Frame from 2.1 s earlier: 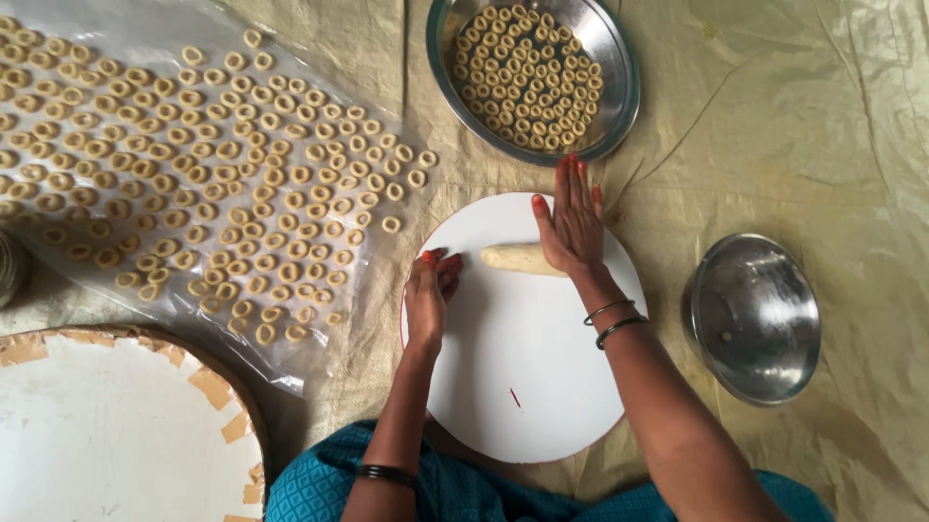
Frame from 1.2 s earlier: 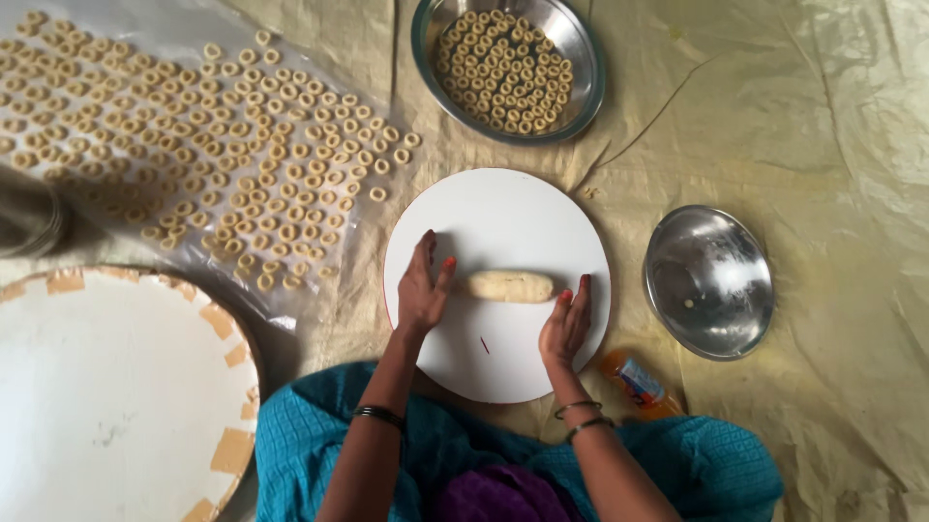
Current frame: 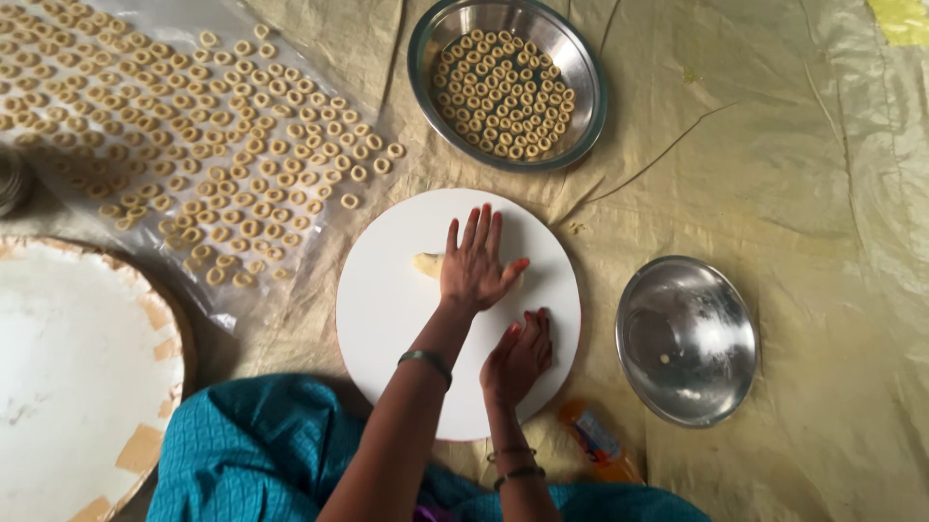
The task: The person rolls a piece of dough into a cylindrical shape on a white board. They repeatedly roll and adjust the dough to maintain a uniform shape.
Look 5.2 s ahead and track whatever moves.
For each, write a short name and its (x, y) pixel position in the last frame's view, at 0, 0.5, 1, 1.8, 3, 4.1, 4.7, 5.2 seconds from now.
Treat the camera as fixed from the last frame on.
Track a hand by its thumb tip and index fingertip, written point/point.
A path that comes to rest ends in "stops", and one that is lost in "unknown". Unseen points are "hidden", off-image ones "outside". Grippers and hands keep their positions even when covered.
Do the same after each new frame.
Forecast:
pale dough piece: (464, 270) (462, 321) (475, 257) (465, 320) (462, 315) (467, 270) (478, 290) (479, 280)
left hand: (525, 263)/(494, 214) (478, 330)/(459, 282) (478, 206)/(438, 165) (464, 342)/(447, 286) (478, 354)/(473, 282) (486, 231)/(488, 225) (521, 254)/(503, 264) (514, 261)/(496, 265)

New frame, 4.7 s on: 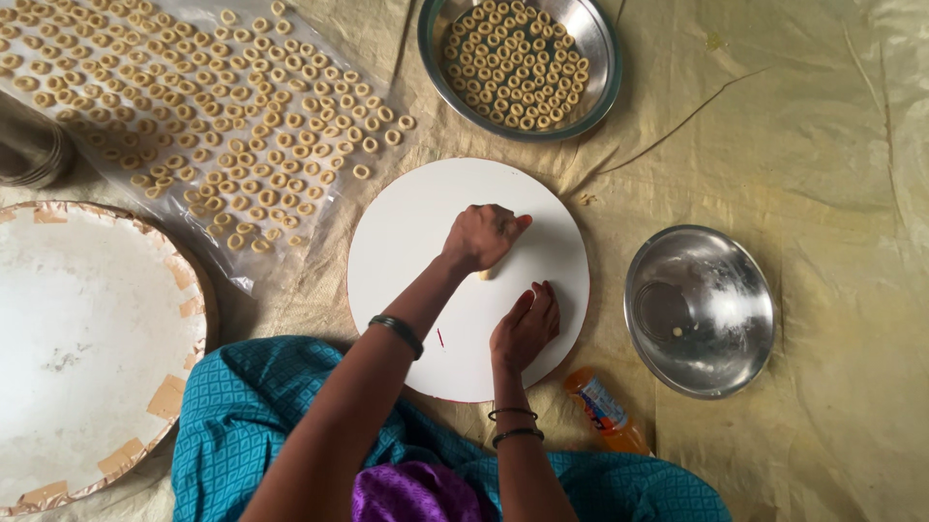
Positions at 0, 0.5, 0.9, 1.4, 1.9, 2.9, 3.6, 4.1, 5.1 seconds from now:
pale dough piece: (486, 255) (489, 245) (492, 247) (493, 255) (458, 279) (472, 249) (462, 254) (467, 238) (480, 231)
left hand: (528, 217)/(511, 229) (522, 226)/(505, 231) (531, 236)/(520, 218) (531, 234)/(521, 192) (466, 323)/(463, 270) (512, 260)/(498, 220) (513, 269)/(499, 219) (521, 231)/(519, 183) (546, 215)/(535, 162)

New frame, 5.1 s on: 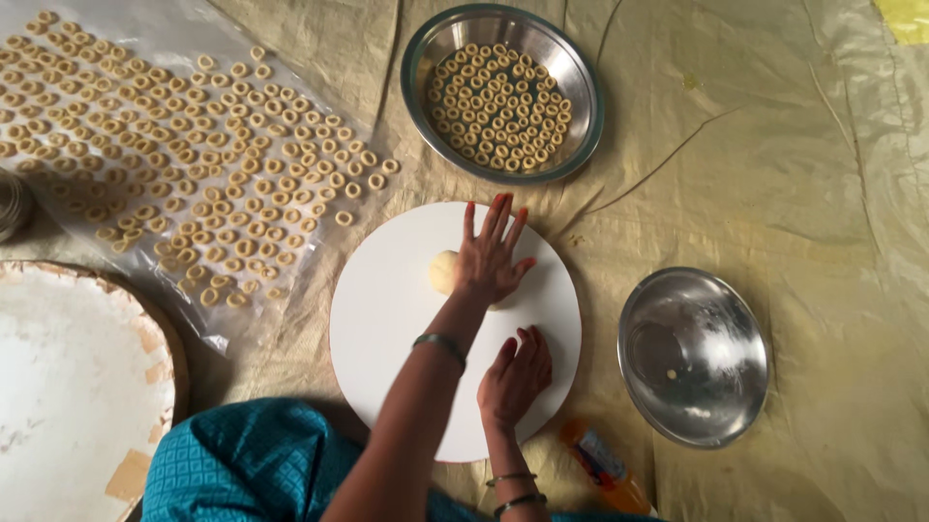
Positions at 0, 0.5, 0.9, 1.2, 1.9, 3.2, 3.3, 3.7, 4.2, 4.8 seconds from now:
pale dough piece: (467, 277) (455, 303) (436, 348) (451, 310) (455, 315) (460, 287) (457, 300) (447, 357) (455, 316) (463, 299)
left hand: (534, 260)/(522, 207) (509, 319)/(495, 270) (472, 385)/(470, 334) (484, 302)/(472, 254) (485, 316)/(471, 269) (521, 296)/(528, 258) (516, 317)/(521, 279) (497, 419)/(498, 364) (516, 347)/(504, 300) (533, 302)/(505, 250)
right hand: (510, 341)/(520, 330) (511, 341)/(522, 331) (512, 339)/(522, 331) (509, 341)/(518, 331) (509, 341)/(520, 330) (555, 334)/(540, 331) stops

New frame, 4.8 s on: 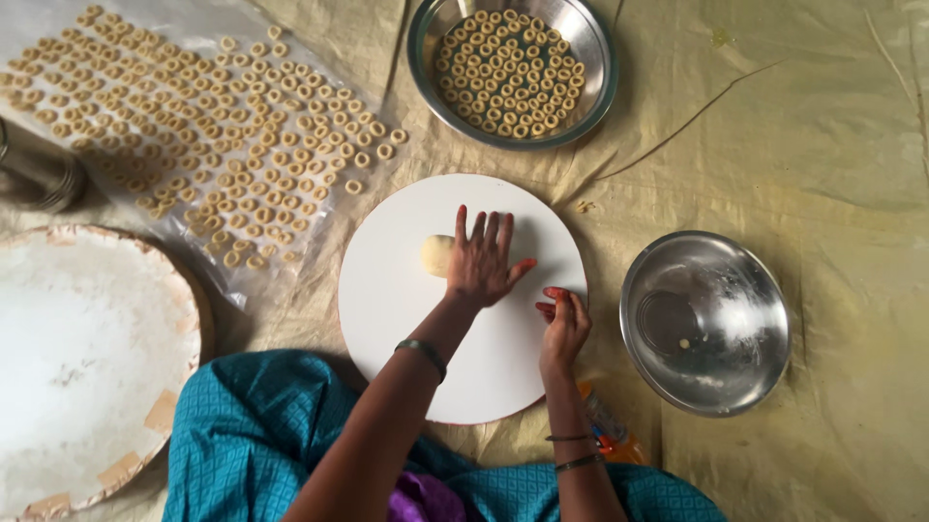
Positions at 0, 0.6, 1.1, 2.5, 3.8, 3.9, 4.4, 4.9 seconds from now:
pale dough piece: (464, 260) (464, 287) (466, 294) (470, 303) (461, 300) (462, 293) (472, 241) (473, 294)
left hand: (534, 263)/(507, 212) (480, 278)/(463, 232) (489, 304)/(458, 252) (500, 338)/(465, 282) (515, 342)/(516, 295) (522, 329)/(524, 281) (547, 217)/(532, 161) (539, 323)/(524, 273)

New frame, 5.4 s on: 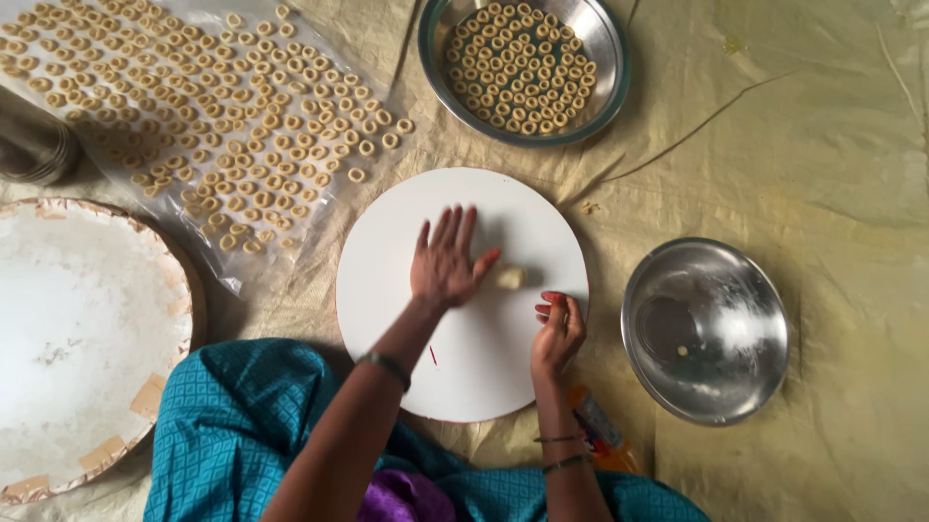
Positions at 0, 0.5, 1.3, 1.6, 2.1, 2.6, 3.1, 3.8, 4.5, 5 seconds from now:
pale dough piece: (472, 274) (472, 241) (474, 298) (476, 279) (479, 250) (481, 252) (481, 233) stops
left hand: (498, 251)/(469, 206) (487, 193)/(449, 147) (486, 318)/(454, 261) (487, 264)/(461, 219) (483, 204)/(443, 170) (448, 253)/(417, 211) (480, 401)/(472, 338) (481, 350)/(470, 289) (432, 281)/(402, 239) (433, 283)/(404, 242)
right hand: (559, 298)/(546, 296) (559, 299)/(546, 297) (560, 297)/(547, 294) (559, 298)/(546, 296) (556, 300)/(545, 296) (554, 300)/(544, 296) (554, 298)/(544, 295) (559, 269)/(556, 268) (568, 240)/(577, 235) (465, 224)/(481, 188)

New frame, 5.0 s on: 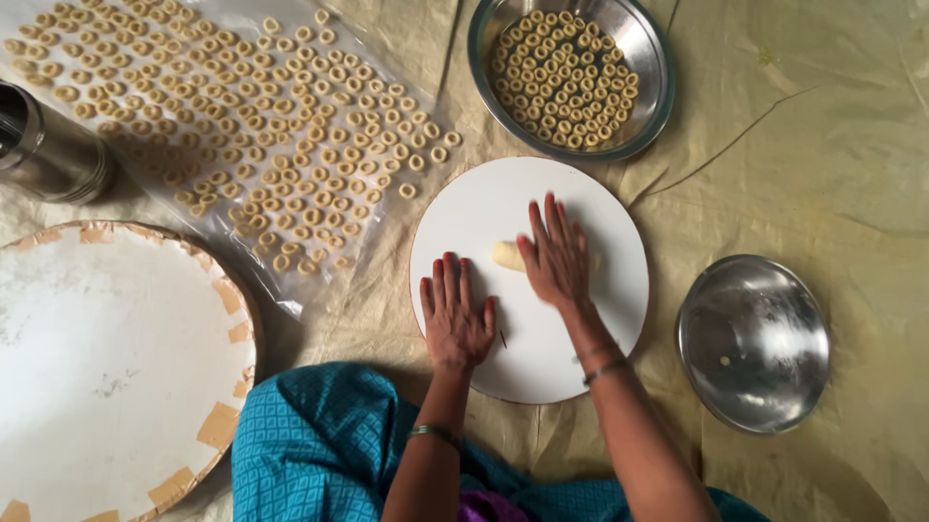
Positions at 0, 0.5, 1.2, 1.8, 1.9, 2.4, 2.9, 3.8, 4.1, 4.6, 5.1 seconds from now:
pale dough piece: (546, 258) (549, 293) (549, 277) (539, 304) (542, 281) (539, 246) (522, 313) (526, 286) (542, 268) (547, 249) (531, 298)
left hand: (490, 299)/(460, 258) (478, 295)/(459, 257) (475, 293)/(459, 256) (444, 264)/(445, 235) (440, 252)/(438, 232) (449, 229)/(452, 221) (449, 228)/(453, 221) (444, 231)/(445, 224) stops
right hand: (519, 239)/(534, 202) (509, 304)/(547, 266) (510, 272)/(537, 234) (489, 318)/(517, 273) (492, 275)/(522, 234) (503, 207)/(535, 170) (463, 343)/(495, 300) (499, 299)/(522, 257) (534, 257)/(569, 229) (548, 227)/(586, 204) (506, 328)/(546, 290)

